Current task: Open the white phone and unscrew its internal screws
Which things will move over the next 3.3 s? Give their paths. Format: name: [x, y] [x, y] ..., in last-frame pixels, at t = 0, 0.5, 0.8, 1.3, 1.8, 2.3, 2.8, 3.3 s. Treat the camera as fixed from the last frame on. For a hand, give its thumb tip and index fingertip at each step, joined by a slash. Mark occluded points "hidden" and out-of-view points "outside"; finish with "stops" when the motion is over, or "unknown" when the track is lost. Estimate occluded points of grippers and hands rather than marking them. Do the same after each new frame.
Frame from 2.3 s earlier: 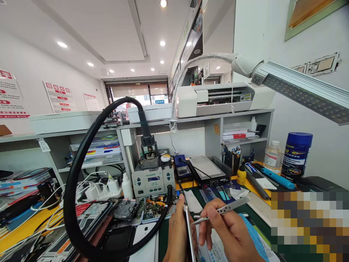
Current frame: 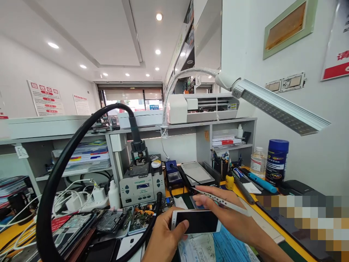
white phone with black screen: [196, 221] [195, 225] [195, 226] [197, 227] [231, 221] [255, 215] [251, 217] [249, 214]
silver metal tweezers: [221, 201] [214, 208] [214, 208] [215, 216] [241, 201] [255, 197] [251, 202] [224, 225]
left hand: [192, 217]/[190, 219] [193, 226]/[193, 227] [193, 226]/[193, 227] [193, 221]/[191, 220] [182, 208]/[189, 211] [175, 207]/[179, 216] [175, 207]/[178, 222] [186, 231]/[179, 250]
right hand: [201, 194]/[193, 190] [195, 205]/[200, 221] [194, 206]/[198, 221] [197, 201]/[191, 204] [220, 194]/[220, 200] [247, 199]/[249, 193] [245, 203]/[247, 197] [201, 201]/[201, 210]

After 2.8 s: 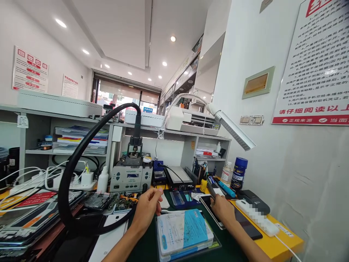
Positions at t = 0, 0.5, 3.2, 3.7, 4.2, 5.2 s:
white phone with silver back: [111, 237] [111, 237] hidden hidden [127, 221] [158, 219]
silver metal tweezers: [216, 199] [195, 203] [186, 201] [185, 201] [191, 194] [190, 186]
left hand: [164, 187]/[162, 199] [168, 206]/[161, 217] unknown
right hand: [211, 200]/[214, 196] [182, 186]/[180, 195] [178, 194]/[186, 205] [178, 195]/[186, 207] [181, 186]/[183, 200] [181, 182]/[179, 182]

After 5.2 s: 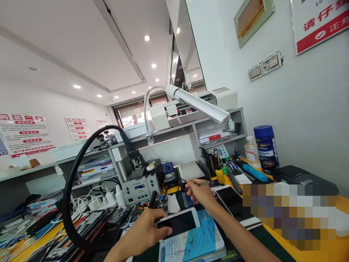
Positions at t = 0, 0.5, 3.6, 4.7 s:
silver metal tweezers: [196, 184] [189, 185] [182, 209] [180, 195]
left hand: [174, 228]/[168, 233] [176, 228]/[182, 224] [176, 235]/[177, 226] [174, 234]/[178, 232]
right hand: [184, 183]/[184, 182] [177, 188]/[183, 192] [175, 212]/[184, 217] [182, 194]/[184, 194]

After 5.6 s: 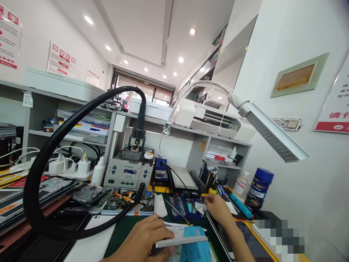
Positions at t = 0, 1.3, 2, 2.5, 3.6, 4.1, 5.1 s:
white phone with silver back: [182, 241] [182, 251] stops
gold-handled precision knife: hidden [176, 224] [176, 224] [176, 224] [176, 224] [177, 224] [181, 215]
left hand: [170, 249]/[176, 245] outside/[175, 247] outside/[175, 248] outside/[177, 247] outside/[176, 248] outside/[177, 247] outside/[176, 246]
right hand: [202, 200]/[203, 197] [199, 187]/[201, 197] [184, 220]/[190, 227] [183, 220]/[188, 226] [185, 222]/[188, 225] [186, 225]/[186, 222] [190, 226]/[189, 224]

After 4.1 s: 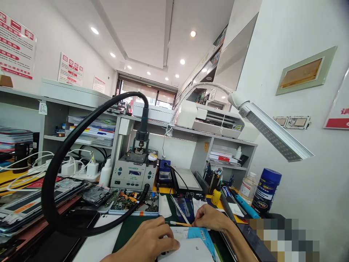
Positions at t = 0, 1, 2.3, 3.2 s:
gold-handled precision knife: [182, 224] [184, 215] [192, 209] [189, 200]
left hand: outside/[181, 247] outside/[180, 246] outside/[182, 245] [179, 259]/[181, 243]
right hand: [191, 226]/[191, 223] [195, 227]/[193, 225] [204, 217]/[200, 213] [190, 196]/[191, 201]

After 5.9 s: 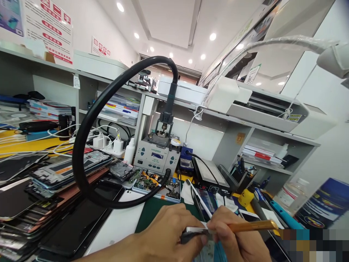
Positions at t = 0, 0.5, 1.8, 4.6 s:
white phone with silver back: [196, 233] [201, 228] [202, 228] [197, 230]
gold-handled precision knife: [245, 227] [237, 208] [248, 212] [241, 207]
left hand: [203, 239]/[209, 245] [202, 230]/[188, 237] stops
right hand: [219, 225]/[209, 239] [217, 208]/[205, 217] [228, 208]/[216, 220] [225, 206]/[214, 216]

